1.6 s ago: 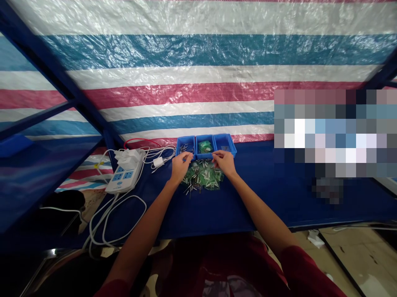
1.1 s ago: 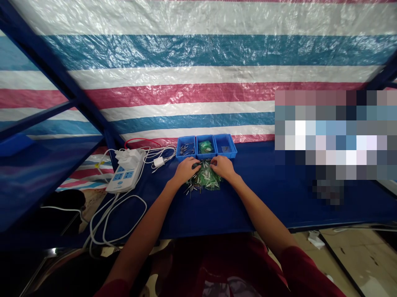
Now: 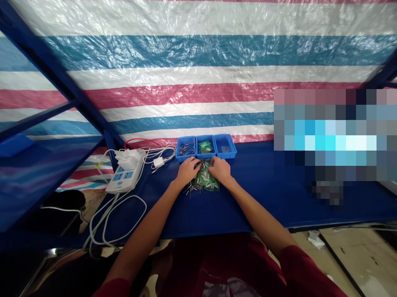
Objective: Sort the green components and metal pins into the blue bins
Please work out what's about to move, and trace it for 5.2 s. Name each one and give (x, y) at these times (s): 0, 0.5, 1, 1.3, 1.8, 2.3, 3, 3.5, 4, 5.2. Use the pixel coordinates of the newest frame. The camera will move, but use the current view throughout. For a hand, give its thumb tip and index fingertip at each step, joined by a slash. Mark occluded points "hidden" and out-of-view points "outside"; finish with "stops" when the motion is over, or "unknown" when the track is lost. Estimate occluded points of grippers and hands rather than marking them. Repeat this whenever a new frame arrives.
thin metal pin: hidden (210, 162) (204, 159) (203, 158) (202, 160) (204, 158) (202, 158) (199, 156) (200, 155) hidden
left hand: (201, 164)/(201, 163) (200, 164)/(201, 163) (203, 161)/(203, 161) (200, 160)/(200, 162) (199, 160)/(200, 163) (201, 160)/(201, 160) (200, 159)/(199, 160) (196, 157)/(196, 159) (198, 159)/(203, 155) (201, 160)/(200, 162)
right hand: (213, 168)/(211, 164) (213, 158)/(212, 158) (206, 156)/(205, 159) (205, 157)/(205, 159) (205, 159)/(204, 162) (205, 156)/(207, 163) (204, 160)/(203, 162) (206, 157)/(203, 161) (208, 156)/(206, 159) (210, 161)/(207, 161)

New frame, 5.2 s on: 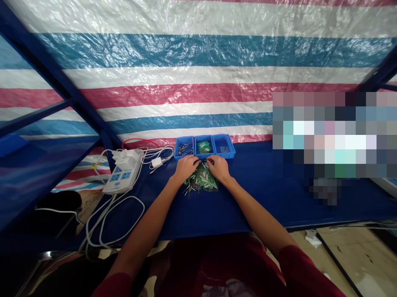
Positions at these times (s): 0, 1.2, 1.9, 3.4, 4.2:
thin metal pin: hidden (201, 160) (185, 151) hidden hidden
left hand: (199, 161)/(198, 162) (201, 161)/(200, 163) (185, 151)/(184, 154) (193, 163)/(195, 162) (195, 192)/(195, 164)
right hand: (208, 161)/(205, 161) (203, 157)/(205, 166) (205, 157)/(204, 164) (203, 160)/(202, 165) (204, 187)/(201, 162)

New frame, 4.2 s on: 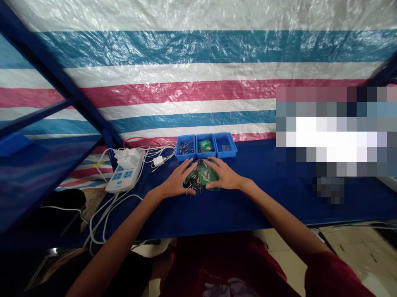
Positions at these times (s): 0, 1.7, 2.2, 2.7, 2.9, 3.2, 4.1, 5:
green component in clear bag: hidden hidden (202, 154) (202, 158) (202, 156) (201, 156) (202, 155) (204, 146)
left hand: (196, 191)/(197, 163) (196, 148)/(199, 151) (200, 158)/(197, 153) (197, 154)/(202, 157) (201, 159)/(201, 160) (202, 159)/(200, 163) (199, 157)/(196, 154) (200, 143)/(196, 135)
right hand: (206, 186)/(203, 161) (208, 158)/(213, 165) (207, 154)/(203, 153) (207, 157)/(204, 157) (206, 156)/(205, 157) (208, 156)/(204, 151) (209, 156)/(204, 148) (213, 152)/(209, 156)

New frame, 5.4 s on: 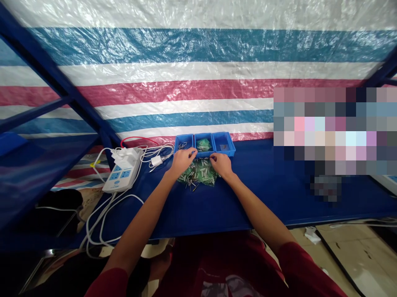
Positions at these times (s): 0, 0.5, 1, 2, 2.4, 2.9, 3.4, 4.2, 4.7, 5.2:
thin metal pin: hidden hidden hidden hidden (199, 157) (200, 156) (200, 157) (191, 158) (197, 156) (199, 157)
left hand: (196, 152)/(196, 153) (196, 159)/(196, 160) (198, 163)/(199, 161) (198, 159)/(200, 160) (195, 156)/(196, 157) (197, 157)/(196, 159) (196, 157)/(196, 160) (193, 156)/(191, 162) (194, 155)/(198, 154) (196, 156)/(193, 168)
right hand: (212, 159)/(209, 159) (212, 160)/(210, 158) (210, 160)/(209, 160) (203, 160)/(204, 160) (204, 157)/(203, 158) (204, 156)/(204, 158) (203, 157)/(203, 160) (204, 155)/(204, 159) (208, 153)/(206, 157) (204, 156)/(202, 155)

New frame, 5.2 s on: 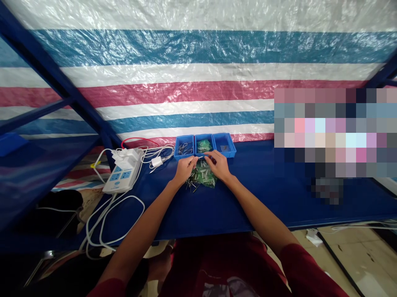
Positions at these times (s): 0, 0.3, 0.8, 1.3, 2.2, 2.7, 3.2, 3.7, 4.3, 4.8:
thin metal pin: (200, 158) (201, 159) (201, 158) (196, 158) (199, 159) (186, 148) hidden hidden hidden hidden
left hand: (197, 157)/(194, 169) (199, 158)/(198, 166) (199, 158)/(198, 161) (196, 156)/(194, 159) (198, 158)/(199, 154) (185, 151)/(187, 148) (196, 161)/(197, 161) (200, 163)/(201, 161) (197, 158)/(198, 158) (199, 157)/(194, 153)
right hand: (205, 157)/(203, 156) (203, 158)/(201, 161) (204, 157)/(203, 160) (206, 155)/(206, 162) (203, 159)/(202, 162) (206, 156)/(204, 160) (205, 164)/(205, 161) (205, 163)/(205, 166) (202, 158)/(203, 161) (207, 159)/(200, 154)

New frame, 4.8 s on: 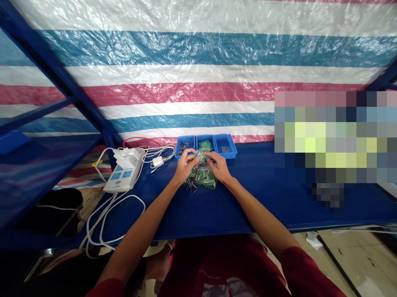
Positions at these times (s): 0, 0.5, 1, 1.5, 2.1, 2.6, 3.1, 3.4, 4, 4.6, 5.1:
green component in clear bag: (201, 156) (203, 158) (202, 156) (200, 156) (203, 157) (204, 155) (203, 164) hidden hidden hidden hidden
green component in clear bag: hidden hidden hidden hidden hidden hidden hidden hidden (207, 172) (205, 154) (202, 153)
left hand: (200, 158)/(195, 154) (201, 160)/(199, 159) (198, 157)/(201, 157) (199, 157)/(196, 152) (201, 159)/(197, 167) (198, 156)/(198, 157) (198, 157)/(198, 159) (183, 151)/(186, 149) (196, 158)/(199, 158) (204, 156)/(203, 158) (201, 155)/(199, 156)
right hand: (208, 159)/(201, 155) (206, 157)/(205, 160) (207, 157)/(205, 158) (208, 159)/(201, 156) (206, 157)/(208, 163) (210, 154)/(206, 150) (204, 159)/(207, 164) (209, 153)/(208, 151) (206, 174)/(209, 169) (208, 155)/(208, 147) (205, 154)/(205, 157)

